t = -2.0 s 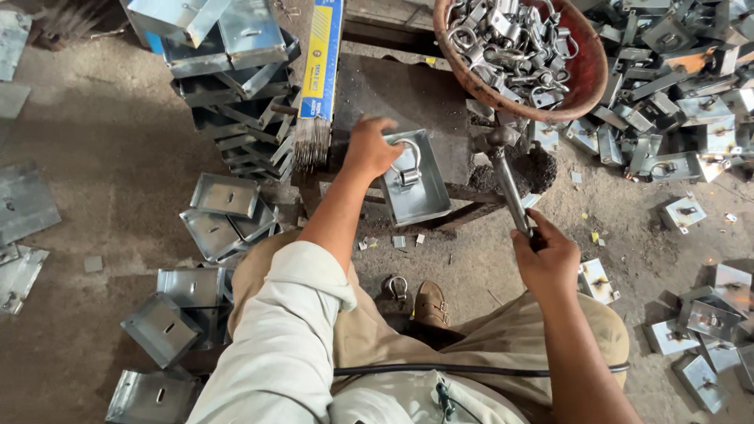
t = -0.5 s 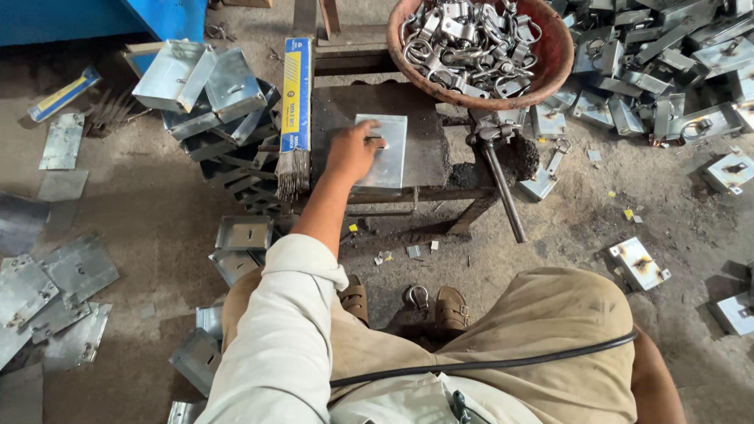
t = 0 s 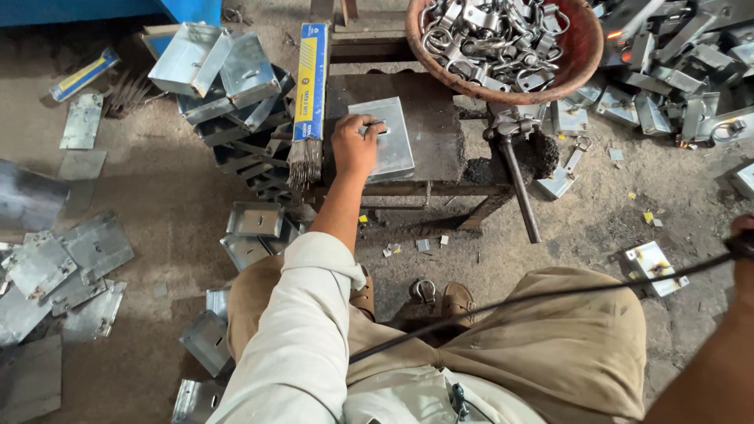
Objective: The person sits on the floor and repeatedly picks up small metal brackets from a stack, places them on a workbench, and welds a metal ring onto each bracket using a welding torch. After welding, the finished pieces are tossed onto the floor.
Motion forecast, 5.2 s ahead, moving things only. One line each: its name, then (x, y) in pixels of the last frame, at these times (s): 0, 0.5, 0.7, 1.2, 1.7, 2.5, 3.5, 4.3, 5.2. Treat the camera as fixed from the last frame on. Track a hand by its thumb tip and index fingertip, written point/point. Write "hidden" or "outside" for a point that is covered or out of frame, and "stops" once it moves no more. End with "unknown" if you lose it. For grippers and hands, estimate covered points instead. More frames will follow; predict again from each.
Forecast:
welding electrode holder with rod and black cable: (742, 244) (506, 204) (497, 194) (480, 204) (478, 205) (475, 204) (480, 200) (482, 196) (502, 192)
left hand: (379, 125)/(372, 121) (370, 122)/(369, 113) (374, 120)/(372, 115) (375, 124)/(372, 120) (377, 123)/(373, 118) (374, 123)/(371, 119) (369, 124)/(368, 118) (373, 119)/(371, 117) (398, 161)/(346, 143)
right hand: outside (489, 198)/(516, 176) (472, 197)/(498, 183) (454, 210)/(478, 191) (452, 211)/(478, 199) (450, 211)/(473, 198) (451, 205)/(476, 193) (461, 198)/(482, 184) (506, 175)/(516, 172)

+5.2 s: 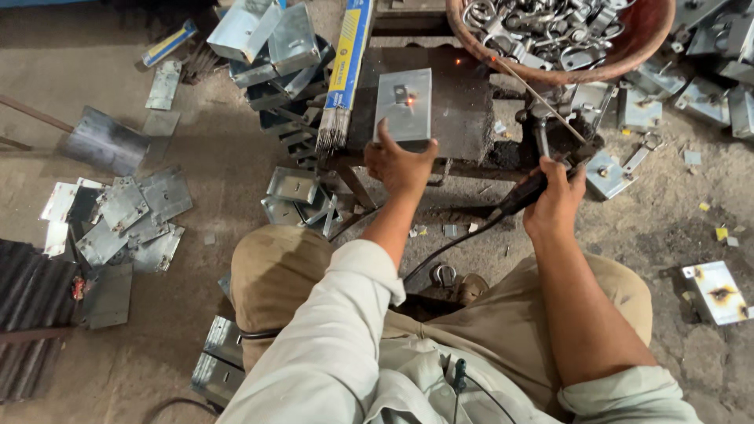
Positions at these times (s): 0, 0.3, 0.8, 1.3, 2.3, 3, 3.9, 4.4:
shallow galvanized metal tray bracket with ring: (403, 107) (405, 108) (405, 109) (429, 140) (432, 135) (435, 131) stops
welding electrode holder with rod and black cable: (543, 180) (567, 184) (567, 190) (558, 191) (530, 199) (535, 197) (513, 206) (441, 223)
left hand: (432, 142)/(381, 122) (359, 148)/(413, 141) (366, 153)/(427, 142) (391, 176)/(392, 112) (387, 174)/(387, 110) (389, 171)/(388, 109) (464, 267)/(471, 229) (499, 266)/(513, 240)
right hand: (548, 162)/(563, 158) (572, 163)/(586, 162) (571, 170)/(595, 164) (546, 180)/(564, 169) (518, 193)/(527, 181) (523, 191)/(532, 180) (495, 218)/(530, 181) (403, 233)/(405, 202)

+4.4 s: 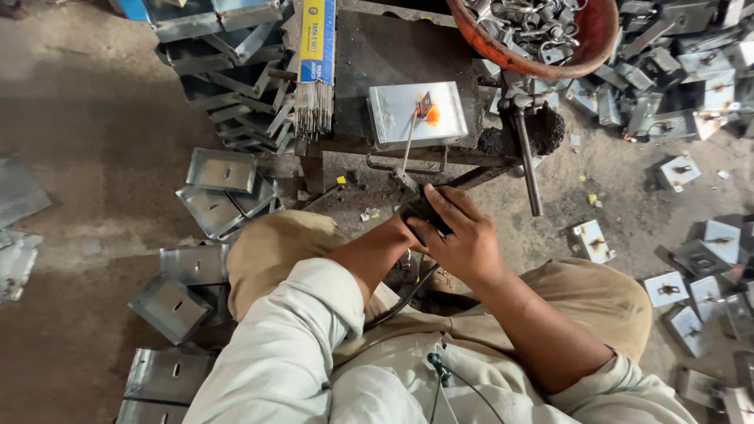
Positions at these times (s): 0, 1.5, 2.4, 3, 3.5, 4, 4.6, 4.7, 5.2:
shallow galvanized metal tray bracket with ring: (417, 113) (417, 113) (417, 113) (389, 102) (517, 158) (696, 313) hidden hidden hidden
shallow galvanized metal tray bracket: (179, 8) (179, 8) (179, 8) (179, 8) (179, 8) (179, 8) (179, 8) (179, 8) outside
welding electrode holder with rod and black cable: (424, 210) (425, 197) (615, 187) (563, 324) (517, 313) hidden hidden hidden hidden
left hand: (461, 250)/(467, 226) (458, 239)/(474, 222) (433, 217)/(436, 185) (359, 140)/(365, 73) (598, 181)/(650, 115) (490, 232)/(501, 200) (225, 201)/(209, 188) (221, 191)/(203, 177) (214, 4)/outside
right hand: (413, 221)/(427, 187) (415, 213)/(429, 178) (639, 185)/(628, 176) (563, 319)/(565, 305) (527, 299)/(517, 314) (568, 319)/(559, 329) (573, 210)/(570, 220) (553, 207)/(550, 218) (525, 205)/(522, 218)

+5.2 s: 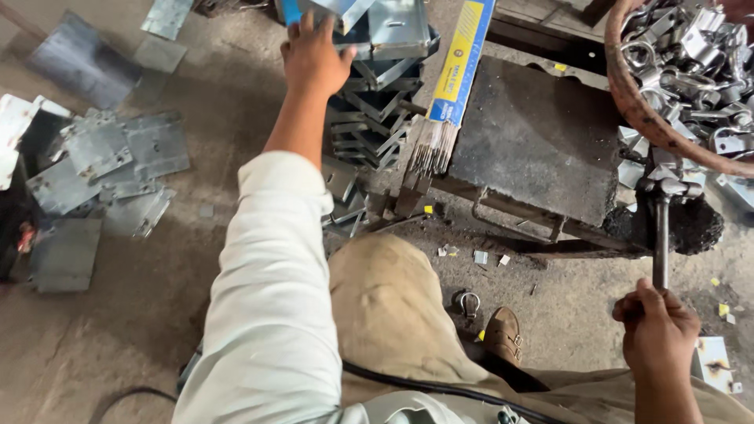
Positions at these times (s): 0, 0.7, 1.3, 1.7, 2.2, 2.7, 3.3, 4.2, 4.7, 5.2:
shallow galvanized metal tray bracket: (342, 9) (430, 94) (500, 212) (496, 224) (492, 229) (492, 229) (499, 214) (503, 208) (506, 209) (507, 200)
metal ring with hinged tab: hidden hidden hidden hidden (600, 107) (561, 235) (500, 192) (508, 185) (505, 183) (499, 189)
ball-peen hammer with steel handle: (662, 230) (662, 230) (662, 230) (662, 230) (662, 230) (662, 230) (622, 210) (547, 267) (624, 331) (683, 268)
left hand: (347, 58)/(326, 24) (367, 119)/(366, 117) (437, 181)/(443, 180) (504, 159)/(496, 149) (616, 130)/(583, 110) (573, 212)/(565, 218) (508, 166)/(502, 164) (521, 160)/(512, 155) (518, 163)/(509, 156) (492, 169)/(490, 147)
right hand: (645, 283)/(639, 298) (613, 253)/(605, 262) (538, 247)/(542, 234) (511, 257)/(509, 251) (547, 246)/(542, 235) (563, 266)/(572, 255) (609, 252)/(630, 231) (552, 312)/(569, 285) (590, 297)/(584, 300) (630, 307)/(643, 299)

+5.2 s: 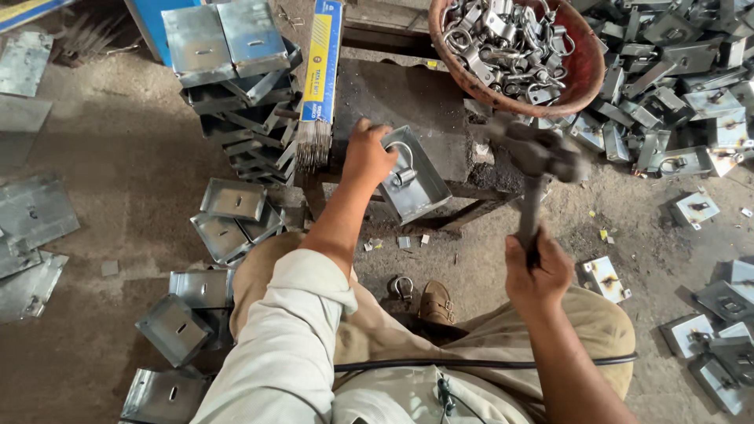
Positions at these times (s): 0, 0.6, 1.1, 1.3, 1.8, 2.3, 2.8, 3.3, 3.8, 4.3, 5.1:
shallow galvanized metal tray bracket: (411, 175) (402, 151) (389, 156) (390, 154) (394, 151) (393, 144) stops
metal ring with hinged tab: (402, 166) (402, 114) (388, 149) (388, 143) (393, 139) stops
ball-peen hammer with steel handle: (533, 194) (509, 189) (531, 204) stops
welding electrode holder with rod and black cable: hidden hidden hidden hidden (606, 338) (618, 231) (509, 213) (483, 212) (484, 210) (484, 209) (509, 208)
left hand: (393, 149)/(386, 129) (396, 165)/(397, 166) (390, 147)/(389, 137) (387, 141)/(385, 134) (390, 133)/(387, 125) (389, 129)/(386, 124) (388, 130)/(386, 127) (388, 130)/(384, 127) (385, 131)/(381, 125) (387, 132)/(384, 131) (386, 129)/(380, 125)
right hand: (510, 239)/(519, 231) (509, 228)/(516, 206) (520, 228)/(535, 213) (579, 261)/(595, 250) (595, 314)/(587, 318) (635, 223)/(625, 221) (478, 222)/(508, 207) (455, 225)/(484, 204) (458, 224)/(485, 203) (458, 223)/(484, 201) (479, 211)/(508, 201)

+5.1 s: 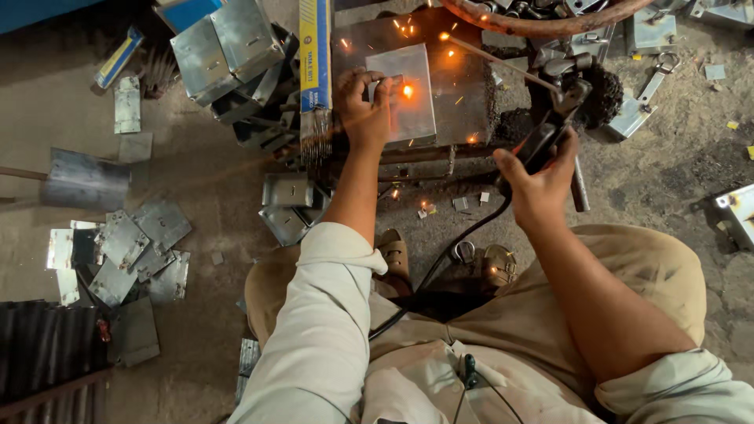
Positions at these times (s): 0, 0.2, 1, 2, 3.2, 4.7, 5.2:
shallow galvanized metal tray bracket: (402, 94) (402, 99) (379, 108) (416, 122) (420, 115) (383, 122) (383, 122)
metal ring with hinged tab: (395, 86) (396, 89) (376, 124) (414, 116) hidden (384, 115) hidden
welding electrode holder with rod and black cable: (543, 139) (553, 137) (577, 141) (529, 156) (520, 158) (429, 206) (436, 187)
left hand: (386, 82)/(379, 80) (377, 78)/(368, 78) (343, 135)/(367, 121) (372, 166)/(358, 103) (372, 160)/(363, 96) (452, 232)/(458, 213) (457, 233)/(449, 215)
right hand: (500, 153)/(543, 130) (520, 147)/(556, 123) (554, 144)/(582, 125) (506, 171)/(539, 136) (500, 167)/(520, 137) (395, 230)/(386, 196) (393, 216)/(384, 182)

